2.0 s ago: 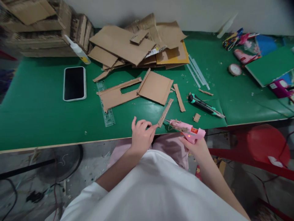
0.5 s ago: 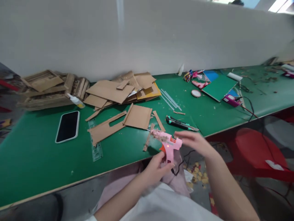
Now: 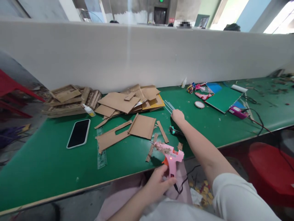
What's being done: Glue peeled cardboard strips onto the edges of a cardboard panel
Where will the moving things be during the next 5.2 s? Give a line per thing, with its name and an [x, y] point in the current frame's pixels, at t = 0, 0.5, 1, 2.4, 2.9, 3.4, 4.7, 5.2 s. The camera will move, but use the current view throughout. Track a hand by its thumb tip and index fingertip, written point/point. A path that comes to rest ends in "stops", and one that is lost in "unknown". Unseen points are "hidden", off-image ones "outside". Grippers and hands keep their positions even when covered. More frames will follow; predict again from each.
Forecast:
pink hot glue gun: [170, 154] [168, 155] [163, 157] [168, 162] [169, 162] [170, 158] [169, 164] [166, 163]
long translucent glue stick: hidden [213, 131] [211, 161] [215, 165] [223, 168] [206, 158] [216, 168] [208, 167]
left hand: [176, 180]/[174, 176] [176, 179]/[175, 174] [175, 178]/[172, 177] [177, 184]/[174, 186] [178, 188]/[174, 188] [181, 182]/[180, 180] [146, 159]/[146, 163] [147, 159]/[145, 164]
right hand: [169, 112]/[171, 112] [203, 118]/[193, 119] [195, 147]/[193, 148] [187, 157]/[188, 161] [186, 158]/[187, 163] [171, 172]/[163, 164] [168, 174]/[166, 174] [164, 171]/[164, 170]

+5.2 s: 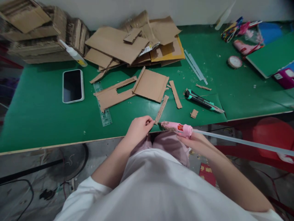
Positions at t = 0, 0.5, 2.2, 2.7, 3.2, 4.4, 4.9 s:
long translucent glue stick: [243, 142] [244, 138] [249, 137] [247, 142] [247, 146] stops
left hand: [155, 122]/[153, 126] [155, 122]/[153, 127] [155, 124]/[154, 127] [155, 124]/[155, 128] [157, 123]/[155, 127] [157, 130]/[156, 133] [157, 130]/[156, 133]
right hand: [176, 137]/[175, 135] [177, 131]/[173, 128] [177, 132]/[171, 126] [177, 138]/[170, 133] [178, 139]/[169, 133] [178, 142]/[170, 132] [181, 141]/[172, 132]

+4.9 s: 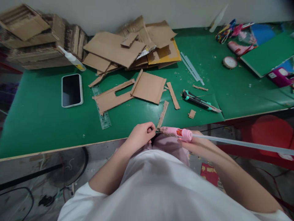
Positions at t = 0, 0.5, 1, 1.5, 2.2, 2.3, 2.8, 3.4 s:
pink hot glue gun: [179, 133] [180, 128] [179, 130] [182, 123] [183, 115] [183, 115] [184, 111] [186, 107]
long translucent glue stick: [243, 144] [245, 138] [244, 139] [247, 133] [248, 123] [248, 123] [247, 118] [248, 112]
right hand: [179, 142]/[170, 133] [177, 136]/[168, 126] [179, 138]/[168, 128] [182, 131]/[175, 127] [181, 122]/[177, 120] [182, 122]/[178, 121] [183, 119]/[183, 123] [184, 115]/[188, 122]

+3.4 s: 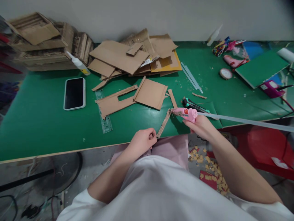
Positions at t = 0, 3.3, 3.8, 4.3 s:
pink hot glue gun: [187, 114] [192, 118] stops
long translucent glue stick: [245, 121] [251, 131] stops

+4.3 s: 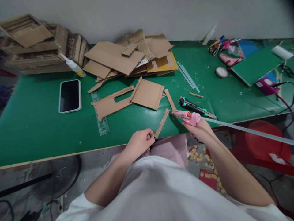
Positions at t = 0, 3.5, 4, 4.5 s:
long translucent glue stick: [246, 130] hidden hidden [251, 143]

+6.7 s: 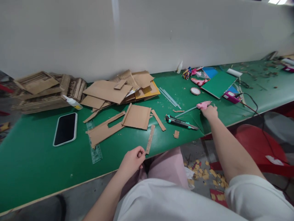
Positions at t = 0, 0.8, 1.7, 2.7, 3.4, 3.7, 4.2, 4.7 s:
peeled corrugated cardboard strip: [150, 139] [150, 140] [150, 145] [152, 151] [152, 148] [152, 146] [152, 146] [156, 148]
narrow brown cardboard strip: [158, 120] [158, 120] [176, 92] [166, 159] [154, 150] [152, 149] [153, 150] [158, 152]
left hand: [144, 154]/[144, 157] [144, 155]/[144, 157] [146, 163]/[145, 166] [149, 168]/[149, 170] [149, 168]/[149, 170] [149, 169]/[149, 170] [152, 165]/[153, 168] [153, 169]/[153, 174]
right hand: [201, 108]/[209, 107] [161, 115]/[162, 116] [184, 88]/[185, 87] [171, 143]/[174, 141] [155, 137]/[155, 135] [153, 137]/[154, 134] [153, 137]/[154, 134] [158, 155]/[158, 147]

